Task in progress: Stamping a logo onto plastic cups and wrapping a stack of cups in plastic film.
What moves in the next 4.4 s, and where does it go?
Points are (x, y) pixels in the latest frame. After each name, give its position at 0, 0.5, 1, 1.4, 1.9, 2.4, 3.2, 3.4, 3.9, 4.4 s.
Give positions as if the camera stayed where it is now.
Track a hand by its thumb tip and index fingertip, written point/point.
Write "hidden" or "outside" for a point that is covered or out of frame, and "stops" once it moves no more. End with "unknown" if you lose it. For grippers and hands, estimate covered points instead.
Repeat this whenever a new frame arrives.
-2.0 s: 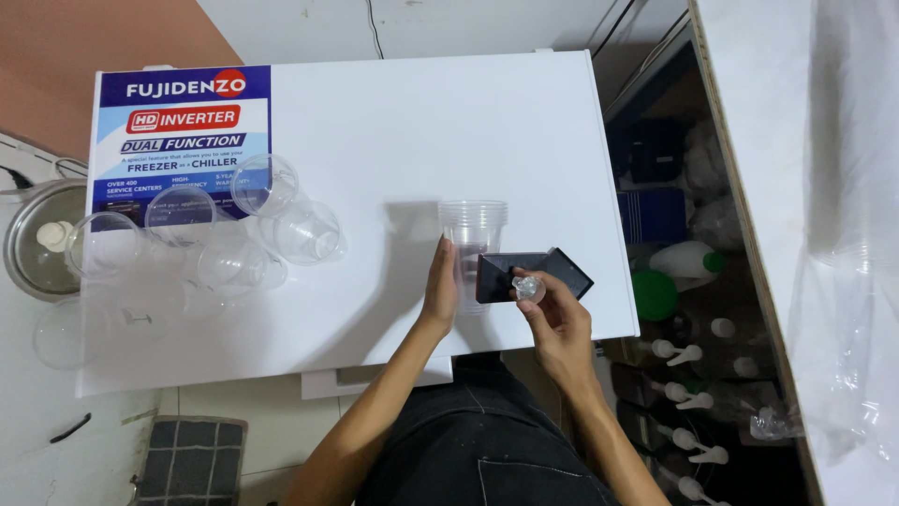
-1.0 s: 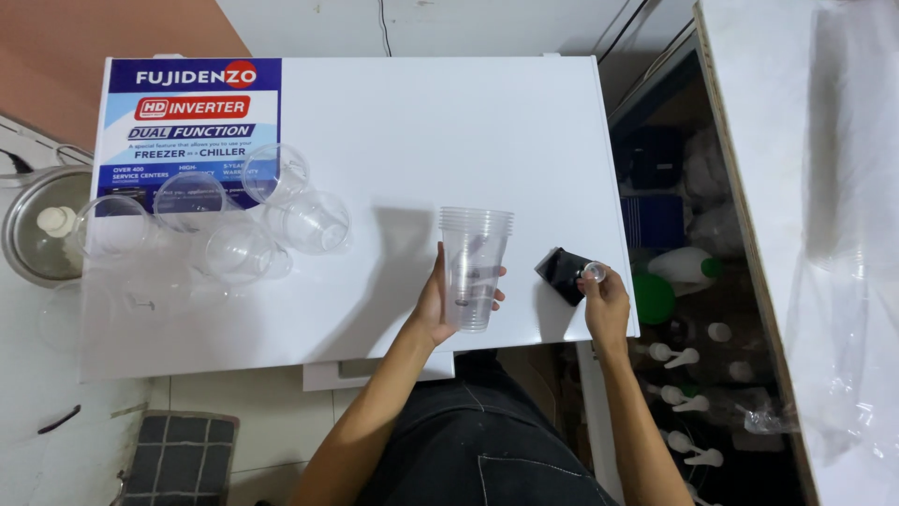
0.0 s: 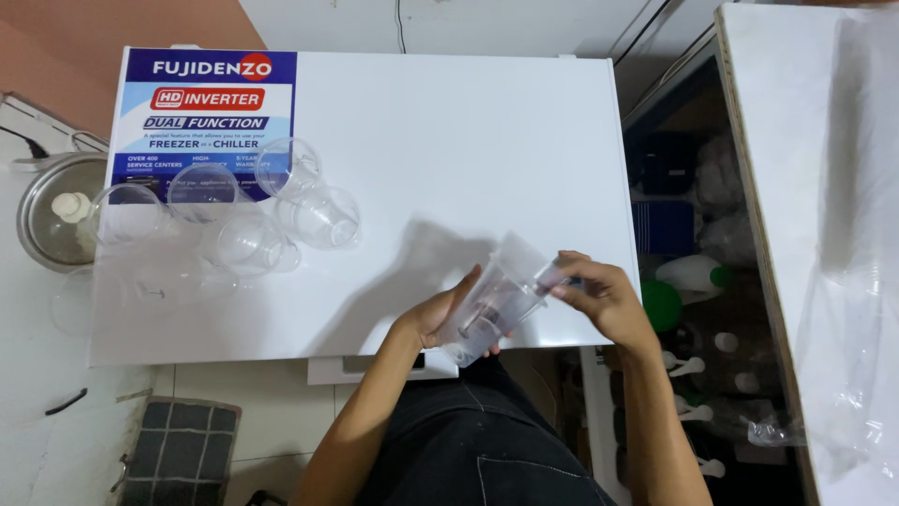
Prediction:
black stamp with clear knob handle: (577, 275) (577, 275) (577, 275) (582, 275) (586, 275) (547, 281) (600, 269) (586, 278) stops
stack of clear plastic cups: (499, 298) (611, 247) (604, 275) (535, 302) (495, 266) (497, 259) (486, 270) (492, 272) (507, 284) (573, 245)
clear plastic cup: hidden (412, 187) (358, 158) (361, 148) stops
left hand: (471, 268)/(513, 291) (446, 211)/(414, 186) (397, 186)/(341, 192) (518, 282)/(544, 288) (471, 253)/(498, 242) (465, 248)/(503, 255) (458, 252)/(498, 244) (461, 252)/(501, 248) (471, 261)/(510, 267) (483, 275)/(508, 290)
right hand: (552, 290)/(547, 285) (661, 268)/(661, 257) (652, 293)/(648, 282) (583, 279)/(575, 265) (591, 281)/(587, 273) (539, 305)/(544, 281) (630, 268)/(622, 257) (606, 271)/(608, 261) (576, 267)/(589, 236) (628, 230)/(623, 225)

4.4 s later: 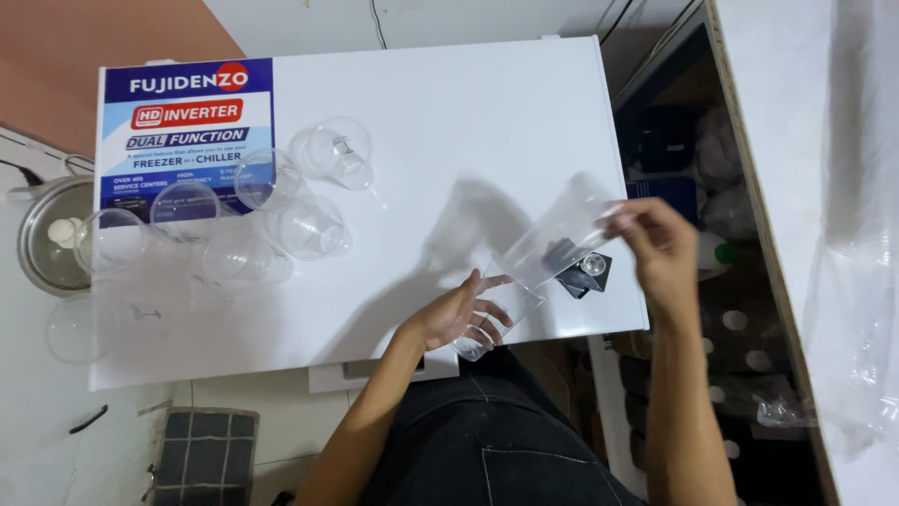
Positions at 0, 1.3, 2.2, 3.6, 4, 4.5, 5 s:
black stamp with clear knob handle: (583, 266) (583, 266) (581, 258) (595, 240) (596, 250) (582, 254) (582, 254)
stack of clear plastic cups: (562, 236) (572, 251) (537, 257) (507, 249) (506, 258) (506, 270) (476, 273)
clear plastic cup: (492, 316) (395, 210) (376, 200) stops
left hand: (476, 271)/(504, 284) (425, 229)/(369, 212) (497, 234)/(532, 220) (465, 223)/(521, 219) (481, 238)/(525, 233) (475, 242)/(523, 248) (428, 258)/(483, 260)
right hand: (618, 218)/(612, 213) (624, 241)/(619, 231) (587, 254)/(591, 245) (639, 250)/(613, 235) (626, 238)/(616, 227) (590, 238)/(600, 217) (513, 247)/(506, 244)

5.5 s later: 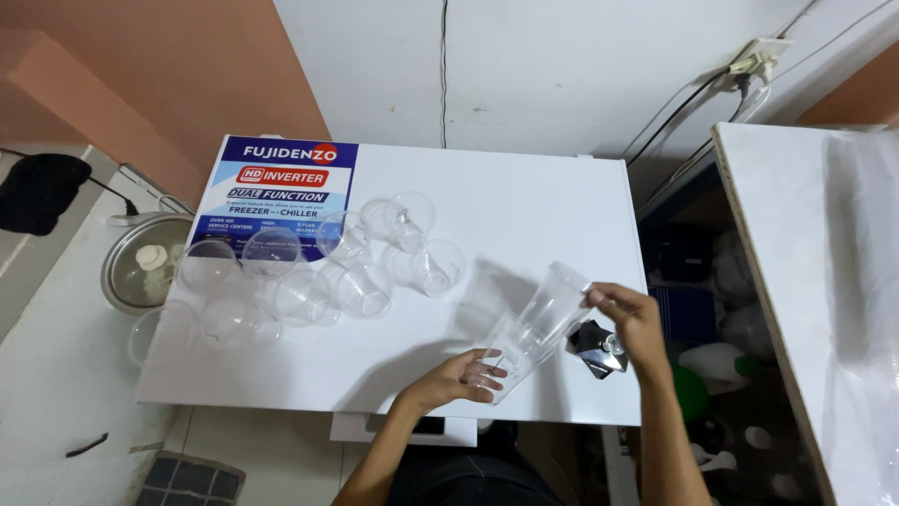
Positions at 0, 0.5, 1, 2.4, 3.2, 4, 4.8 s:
black stamp with clear knob handle: (598, 344) (598, 344) (598, 344) (598, 344) (598, 344) (598, 344) (607, 361)
stack of clear plastic cups: (548, 312) (546, 285) (535, 292) (528, 319) stops
clear plastic cup: (501, 365) (408, 335) (306, 349) (354, 365) stops
left hand: (489, 400)/(500, 355) (438, 392)/(423, 334) (374, 382)/(350, 340) (385, 465)/(373, 460) (550, 457)/(538, 409) (571, 444)/(560, 394) (578, 404)/(565, 358)
right hand: (590, 299)/(581, 298) (555, 307)/(556, 300) (541, 326)/(540, 313) (618, 440)/(635, 424) (616, 427)/(623, 403) (610, 397)/(636, 361) (602, 388)/(619, 370)

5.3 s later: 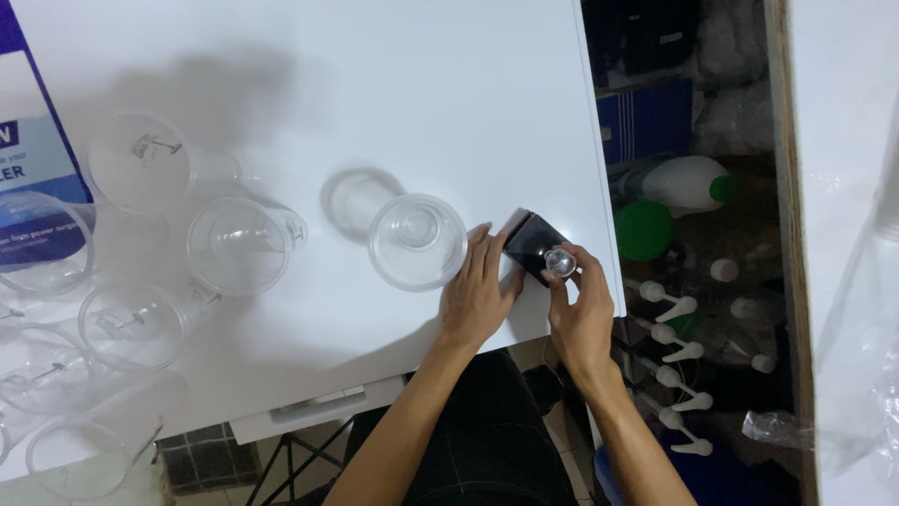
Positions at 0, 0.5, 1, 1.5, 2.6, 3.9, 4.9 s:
black stamp with clear knob handle: (544, 250) (542, 247) (551, 256) (535, 261) (533, 241) (499, 223) (499, 223)
left hand: (523, 273)/(498, 229) (522, 273)/(502, 228) (527, 262)/(543, 228) (536, 249)/(547, 222) (519, 240)/(520, 212) (550, 414)/(562, 378) (562, 430)/(592, 410)
right hand: (548, 271)/(567, 244) (547, 267)/(564, 242) (530, 254)/(560, 232) (527, 243)/(535, 234) (518, 238)/(548, 224) (561, 423)/(603, 418) (580, 456)/(609, 445)

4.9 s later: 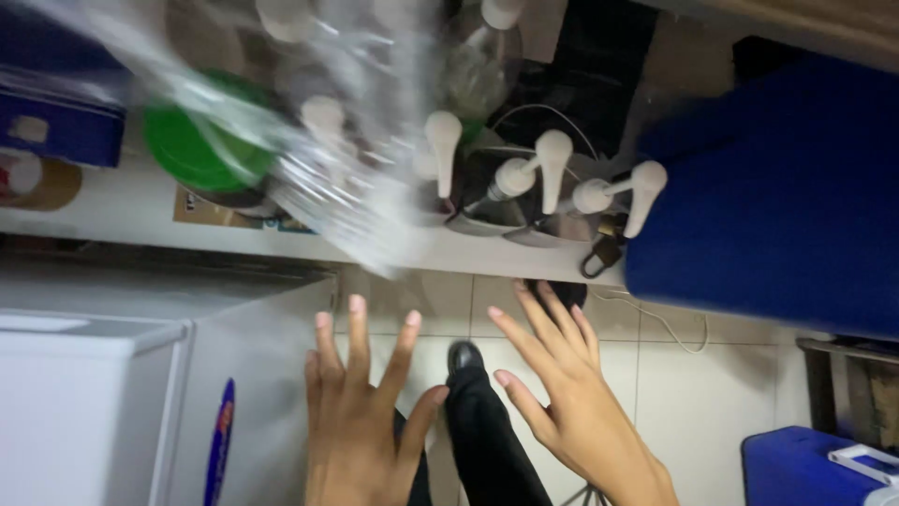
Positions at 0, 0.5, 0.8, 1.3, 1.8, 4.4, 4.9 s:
left hand: (439, 392)/(412, 318) (499, 421)/(482, 380) (453, 456)/(434, 407) outside/(249, 483) outside unknown
right hand: (495, 378)/(489, 310) (569, 406)/(559, 343) (563, 369)/(548, 318) (351, 456)/(299, 395) outside outside outside

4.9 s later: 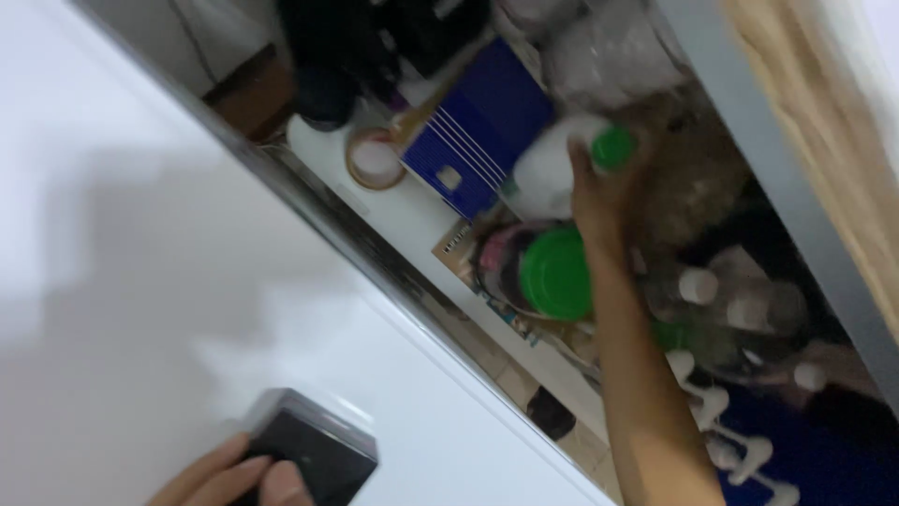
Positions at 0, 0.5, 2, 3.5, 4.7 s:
right hand: (572, 145)/(647, 126) (557, 150)/(609, 135) (636, 461)/(659, 413) (795, 359)/(782, 348) (700, 371)/(711, 359)

